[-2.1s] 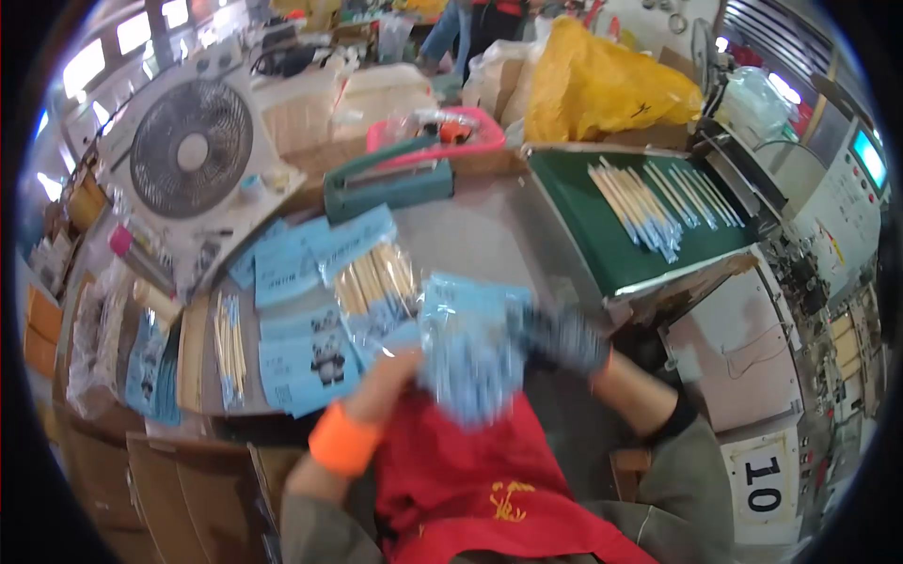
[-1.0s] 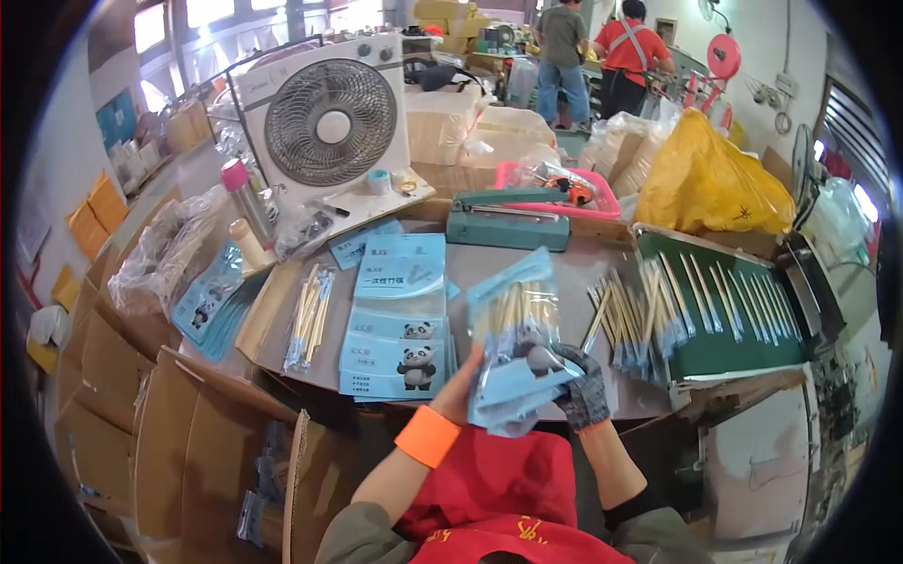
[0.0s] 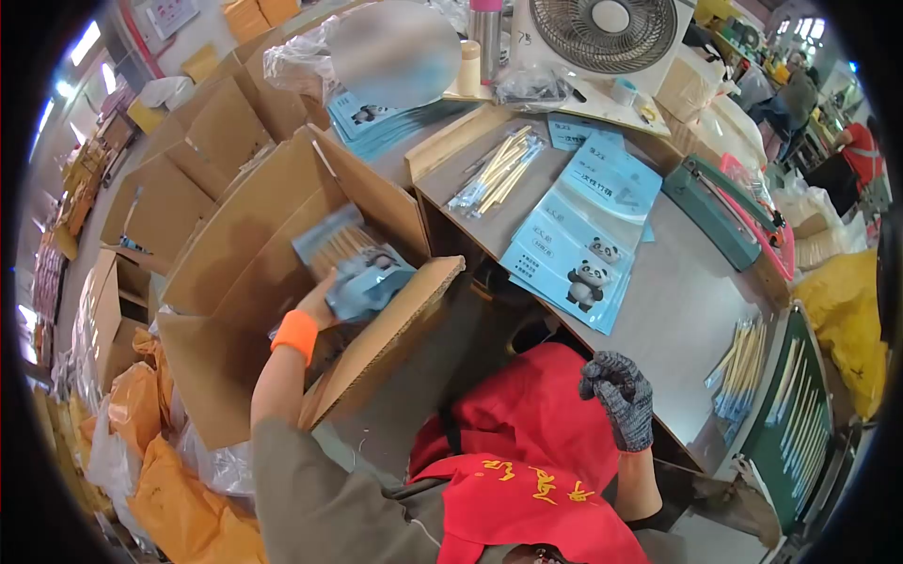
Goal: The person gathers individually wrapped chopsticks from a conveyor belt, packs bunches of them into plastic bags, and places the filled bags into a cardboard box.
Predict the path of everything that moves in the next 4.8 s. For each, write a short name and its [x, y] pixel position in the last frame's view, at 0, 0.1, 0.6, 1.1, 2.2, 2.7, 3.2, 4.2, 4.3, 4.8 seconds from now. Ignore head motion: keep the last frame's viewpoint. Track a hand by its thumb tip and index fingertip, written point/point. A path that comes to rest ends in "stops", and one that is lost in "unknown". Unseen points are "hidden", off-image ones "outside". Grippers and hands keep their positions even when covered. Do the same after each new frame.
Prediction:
bunch of wrapped chopsticks: [741, 374] [741, 374] [741, 374] [745, 372] [699, 328] [754, 343] [754, 343] [754, 343] [754, 343] [715, 341]
left hand: [334, 264]/[355, 276] [351, 263]/[351, 281] [744, 527]/[774, 497] [760, 380]/[779, 381] [680, 324]/[676, 311] [763, 394]/[772, 369] unknown
right hand: [598, 387]/[601, 359] [596, 386]/[599, 360] [662, 411]/[666, 398] [730, 410]/[751, 415] [689, 364]/[706, 351] [691, 365]/[702, 351] unknown

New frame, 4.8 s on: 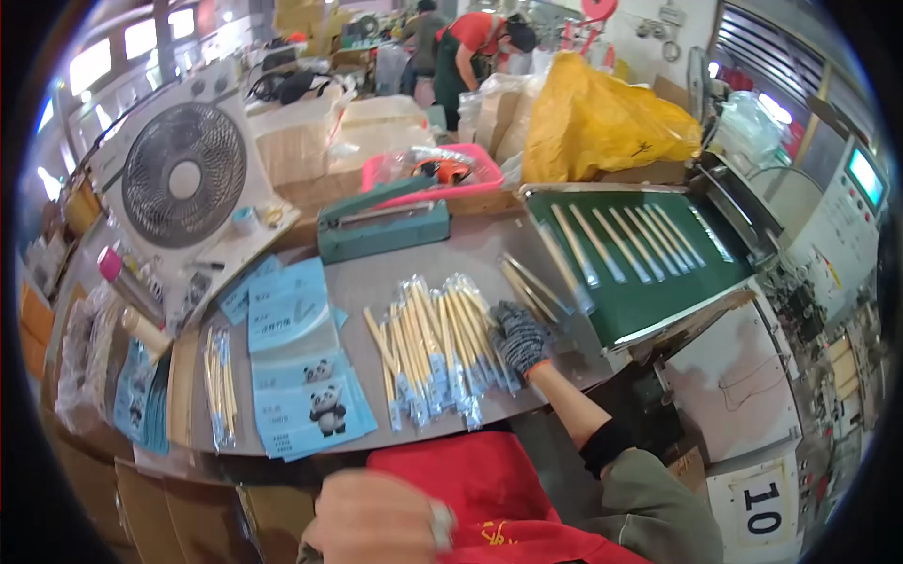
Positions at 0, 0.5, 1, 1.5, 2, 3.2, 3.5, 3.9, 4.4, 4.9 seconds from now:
bunch of wrapped chopsticks: [437, 348] [453, 343] [453, 343] [465, 340] [427, 370] [449, 488] [450, 489] [453, 490] [442, 493] [448, 484]
blue panda plastic bag: [298, 355] [298, 355] [298, 355] [298, 355] [298, 355] [295, 362] [315, 357] [319, 355] [383, 375] [408, 384]
left hand: [430, 562]/[402, 519] [428, 373]/[406, 348] [425, 371]/[411, 347] [437, 362]/[414, 336] [410, 330]/[412, 325] [308, 433]/[301, 425] [366, 412]/[360, 409] [363, 416]/[358, 415] [402, 437]/[401, 434] [393, 483]/[388, 483]
right hand: [494, 330]/[496, 311] [640, 240]/[651, 227] [661, 241]/[670, 235] [509, 286]/[523, 267] [411, 349]/[433, 316] [437, 456]/[431, 444] [444, 456]/[436, 445] [447, 460]/[440, 450] [416, 452]/[420, 443] [499, 482]/[512, 442]

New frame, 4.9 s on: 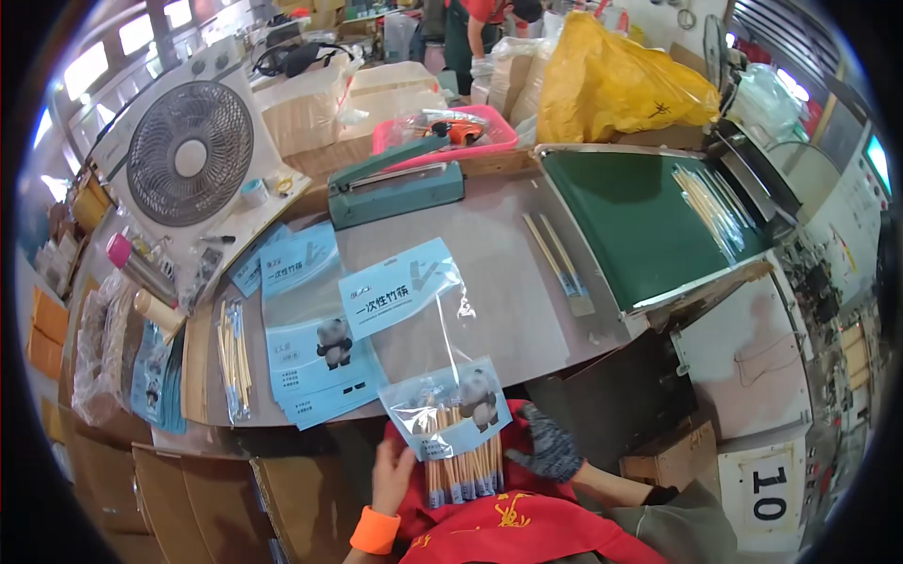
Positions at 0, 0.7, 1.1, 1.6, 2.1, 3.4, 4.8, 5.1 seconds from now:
bunch of wrapped chopsticks: [463, 451] [448, 378] [417, 329] [415, 317] [397, 309] hidden hidden hidden
blue panda plastic bag: [423, 348] [445, 356] [414, 328] [411, 309] [402, 306] [402, 295] stops
bunch of wrapped chopsticks: [713, 209] [713, 209] [713, 209] [713, 209] [713, 209] [520, 313] [528, 311] [512, 308]
left hand: [407, 451]/[403, 451] [412, 423]/[415, 432] [358, 354]/[368, 368] [447, 385]/[460, 347] [412, 377]/[432, 349] [458, 305]/[434, 283] [476, 287]/[471, 270] [483, 314]/[461, 286]
right hand: [514, 449]/[528, 408] [489, 386]/[487, 375] [481, 353]/[481, 342] [492, 370]/[491, 359] [530, 363]/[528, 349] [475, 355]/[478, 319] [495, 356]/[504, 326] [498, 359]/[500, 329]

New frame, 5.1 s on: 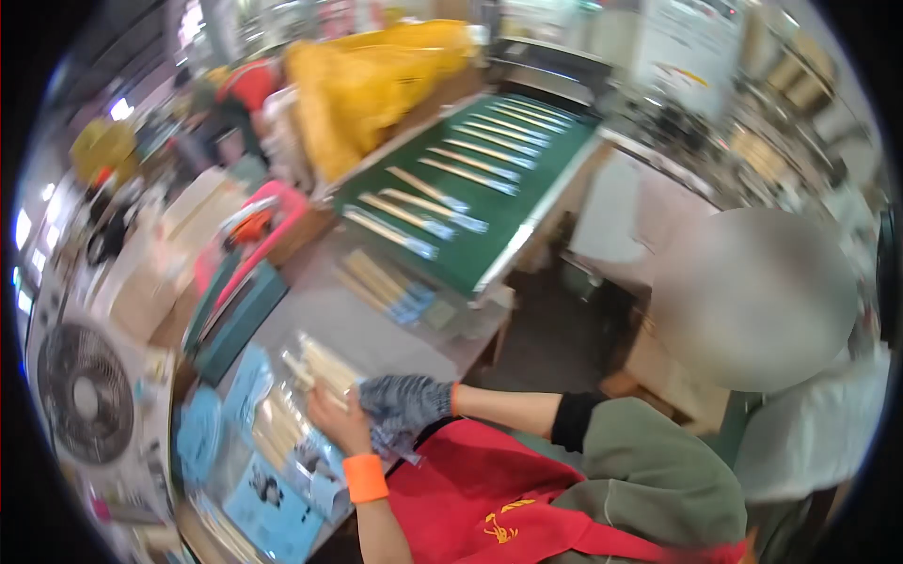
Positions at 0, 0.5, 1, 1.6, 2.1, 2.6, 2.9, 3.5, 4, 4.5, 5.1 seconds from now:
bunch of wrapped chopsticks: [343, 392] [345, 396] [342, 399] [343, 398] [343, 396] [352, 380] [352, 380] [352, 380] [356, 368] [425, 492] [430, 497]
left hand: [350, 392]/[316, 382] [344, 396]/[312, 387] [338, 401]/[311, 393] [345, 400]/[315, 391] [344, 401]/[313, 392] [350, 396]/[313, 385] [347, 389]/[310, 381] [345, 386]/[305, 381] [307, 398]/[300, 392] [406, 495]/[373, 480] [333, 517]/[327, 510]
right hand: [380, 425]/[366, 398] [389, 337]/[387, 321] [381, 406]/[369, 385] [384, 406]/[370, 385] [382, 403]/[370, 387] [375, 364]/[356, 333] [429, 189]/[430, 169] [403, 224]/[401, 213] [333, 303]/[354, 285] [406, 480]/[394, 453] [394, 482]/[381, 471]

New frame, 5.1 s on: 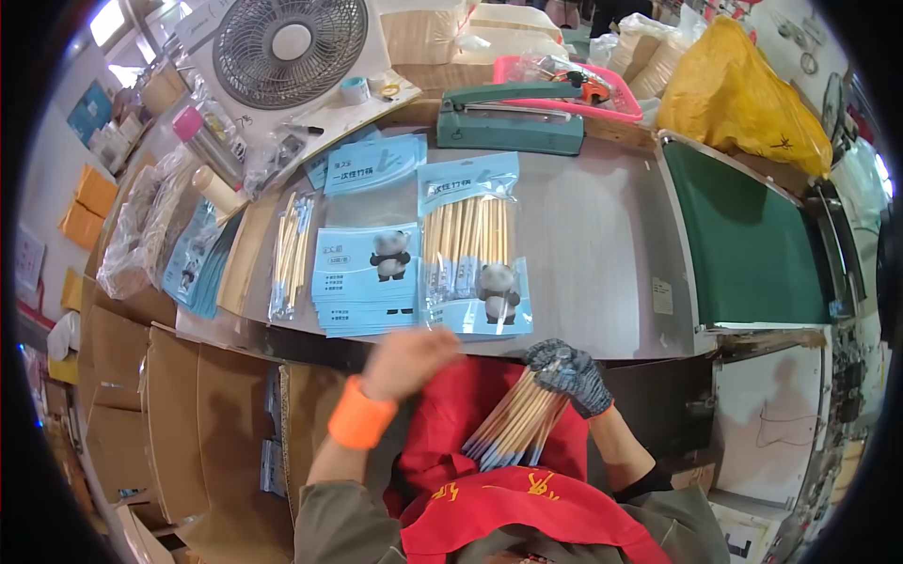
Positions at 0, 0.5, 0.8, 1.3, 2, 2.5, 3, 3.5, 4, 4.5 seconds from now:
blue panda plastic bag: [471, 244] [471, 244] [471, 244] [471, 244] [471, 244] [471, 244] [471, 244] [479, 254] [517, 390] [217, 452]
bunch of wrapped chopsticks: [519, 416] [519, 414] [520, 432] [503, 424] [510, 402] [597, 347] [488, 229] [480, 242] [524, 357] [204, 434]
blue panda plastic bag: [370, 226] [369, 223] [489, 269] [504, 282] [524, 336] [593, 331] [486, 240] [480, 245] [510, 385] [211, 448]
left hand: [452, 353]/[449, 340] [372, 247]/[369, 245] [525, 340]/[526, 336] [518, 363]/[531, 354] [472, 417]/[463, 418] [544, 321]/[537, 351] [422, 261]/[426, 284] [436, 317]/[430, 310] [438, 443]/[474, 416] [211, 487]/[221, 477]
right hand: [536, 383]/[534, 362] [544, 381]/[539, 363] [554, 425]/[552, 405] [507, 369]/[511, 359] [558, 415]/[559, 408] [674, 328]/[641, 312] [559, 258]/[553, 263] [517, 309]/[515, 295] [523, 475]/[519, 428] [431, 454]/[415, 436]

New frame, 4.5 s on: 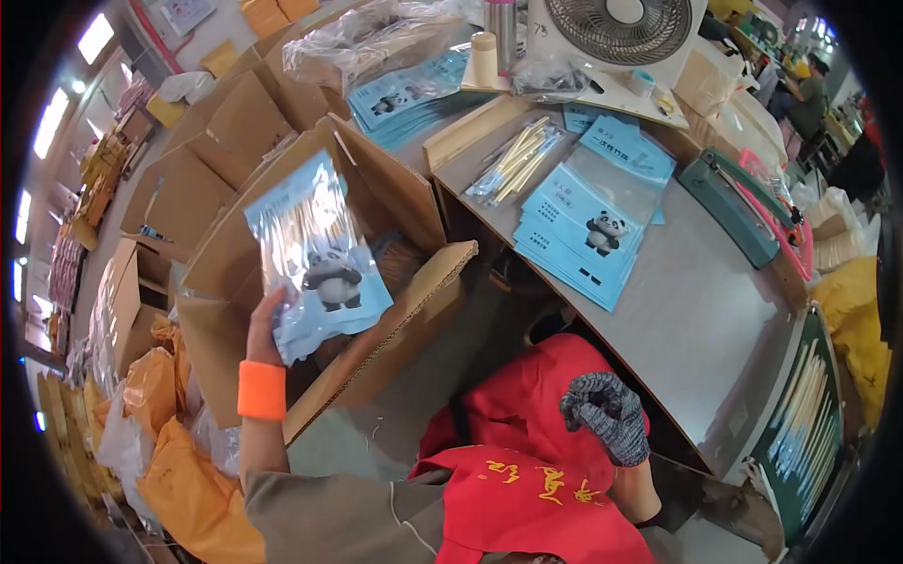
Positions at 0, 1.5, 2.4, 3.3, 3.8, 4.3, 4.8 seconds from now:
bunch of wrapped chopsticks: [799, 423] [764, 346] [708, 319] [691, 317] [691, 317] [690, 314] [697, 326]
left hand: [284, 290]/[303, 289] [717, 351]/[725, 325] [683, 325]/[689, 298] [680, 324]/[687, 303] [682, 323]/[688, 303] [687, 340]/[701, 307] [686, 336]/[694, 300]
right hand: [579, 409]/[576, 386] [722, 372]/[738, 357] [697, 364]/[706, 353] [695, 367]/[699, 363] [694, 368]/[699, 362] [680, 368]/[688, 358] [751, 375]/[771, 381]

